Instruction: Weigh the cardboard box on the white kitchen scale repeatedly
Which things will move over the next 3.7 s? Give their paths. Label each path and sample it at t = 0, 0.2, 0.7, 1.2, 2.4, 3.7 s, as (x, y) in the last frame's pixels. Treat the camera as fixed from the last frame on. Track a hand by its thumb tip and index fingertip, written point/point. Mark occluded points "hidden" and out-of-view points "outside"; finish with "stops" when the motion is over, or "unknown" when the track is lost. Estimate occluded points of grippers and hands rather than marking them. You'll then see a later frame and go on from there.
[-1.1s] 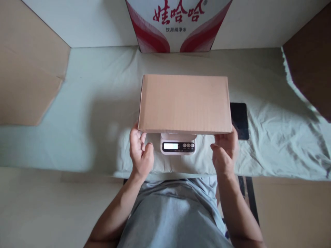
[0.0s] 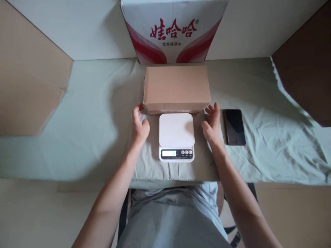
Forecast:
small brown cardboard box: (176, 88) (176, 88) (176, 88) (178, 82) (182, 116) (183, 75)
left hand: (144, 121)/(141, 105) (145, 122)/(142, 107) (143, 123)/(142, 106) (150, 113)/(145, 97) (142, 147)/(138, 132) (153, 114)/(145, 96)
right hand: (199, 120)/(214, 102) (200, 122)/(215, 104) (202, 121)/(214, 105) (200, 106)/(200, 98) (204, 146)/(205, 135) (202, 117)/(213, 99)

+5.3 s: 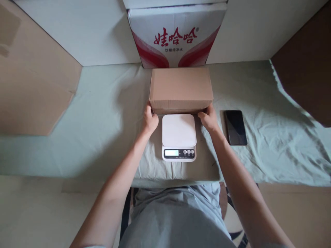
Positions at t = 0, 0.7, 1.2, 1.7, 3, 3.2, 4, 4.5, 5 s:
small brown cardboard box: (181, 90) (187, 112) (186, 118) (186, 118) (186, 75) (182, 86) (180, 89) (189, 97) (183, 116)
left hand: (154, 114)/(152, 101) (153, 143)/(150, 133) (151, 146)/(138, 128) (145, 143)/(139, 127) (155, 114)/(149, 92) (156, 116)/(151, 97) (152, 120)/(148, 103) (153, 138)/(152, 121) (152, 148)/(150, 133)
right hand: (198, 112)/(199, 102) (206, 141)/(207, 134) (206, 143)/(211, 130) (207, 145)/(208, 136) (210, 108)/(212, 91) (203, 109)/(203, 96) (200, 118)/(205, 102) (207, 133)/(213, 117) (203, 146)/(206, 132)

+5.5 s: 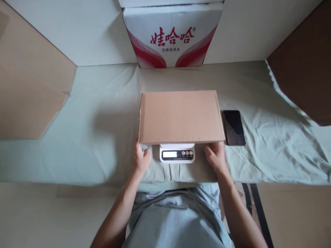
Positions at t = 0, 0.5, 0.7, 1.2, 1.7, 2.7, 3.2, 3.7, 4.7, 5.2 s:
small brown cardboard box: (181, 117) (181, 117) (182, 113) (179, 74) (176, 89) (181, 83) (180, 115) (181, 117) (184, 92) (179, 88)
left hand: (146, 150)/(143, 138) (145, 151)/(141, 136) (153, 152)/(149, 138) (153, 114)/(146, 98) (153, 121)/(143, 104) (151, 118)/(149, 102) (151, 150)/(148, 132) (145, 147)/(139, 128) (153, 137)/(141, 112) (153, 118)/(149, 101)
right hand: (205, 147)/(205, 134) (209, 147)/(216, 131) (205, 147)/(210, 130) (202, 110)/(205, 93) (198, 114)/(199, 101) (201, 112)/(204, 101) (203, 144)/(207, 132) (204, 145)/(209, 132) (210, 136)/(220, 114) (199, 114)/(203, 97)

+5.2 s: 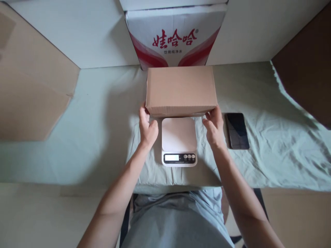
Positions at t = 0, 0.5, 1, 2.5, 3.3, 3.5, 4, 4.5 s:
small brown cardboard box: (181, 90) (181, 93) (181, 93) (182, 120) (184, 120) (183, 120) (189, 92) (182, 91)
left hand: (155, 121)/(151, 104) (151, 126)/(147, 109) (152, 127)/(147, 112) (151, 160)/(143, 144) (147, 152)/(143, 142) (143, 154)/(137, 140) (154, 138)/(140, 111) (156, 119)/(148, 99)
right hand: (202, 118)/(207, 100) (201, 124)/(208, 107) (200, 127)/(205, 109) (204, 159)/(210, 143) (209, 155)/(208, 149) (211, 155)/(217, 141) (218, 140)/(235, 111) (205, 119)/(214, 97)

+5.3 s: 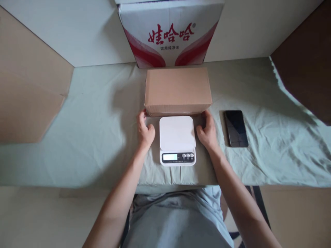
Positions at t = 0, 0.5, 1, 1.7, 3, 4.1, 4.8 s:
small brown cardboard box: (178, 90) (178, 90) (180, 88) (184, 120) (185, 99) (178, 90) (178, 90)
left hand: (150, 127)/(145, 111) (150, 126)/(149, 113) (152, 118)/(145, 98) (153, 155)/(145, 139) (150, 145)/(136, 123) (151, 124)/(142, 106) (153, 126)/(146, 110)
right hand: (199, 128)/(203, 110) (200, 128)/(200, 113) (201, 118)/(206, 99) (205, 155)/(213, 142) (213, 147)/(224, 122) (200, 120)/(212, 104) (198, 126)/(197, 110)

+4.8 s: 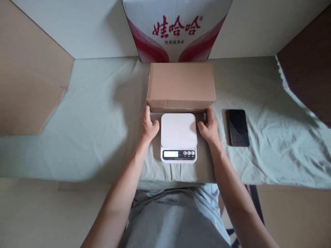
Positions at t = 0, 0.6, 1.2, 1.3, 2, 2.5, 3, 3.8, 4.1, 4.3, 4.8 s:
small brown cardboard box: (181, 86) (194, 83) (184, 117) (184, 117) (184, 117) (184, 118) (189, 76) (181, 86) stops
left hand: (154, 122)/(147, 105) (154, 134)/(139, 112) (151, 154)/(142, 138) (148, 153)/(138, 136) (145, 148)/(136, 133) (146, 153)/(137, 135) (154, 119)/(147, 92) (150, 125)/(144, 105) (150, 126)/(148, 108) (150, 126)/(149, 108) (153, 112)/(152, 98)
right hand: (200, 124)/(200, 107) (211, 137)/(220, 117) (205, 156)/(211, 140) (207, 154)/(214, 138) (207, 152)/(207, 143) (214, 155)/(226, 137) (213, 118)/(223, 96) (204, 127)/(212, 108) (203, 129)/(207, 112) (203, 129)/(206, 112) (201, 114)/(201, 100)

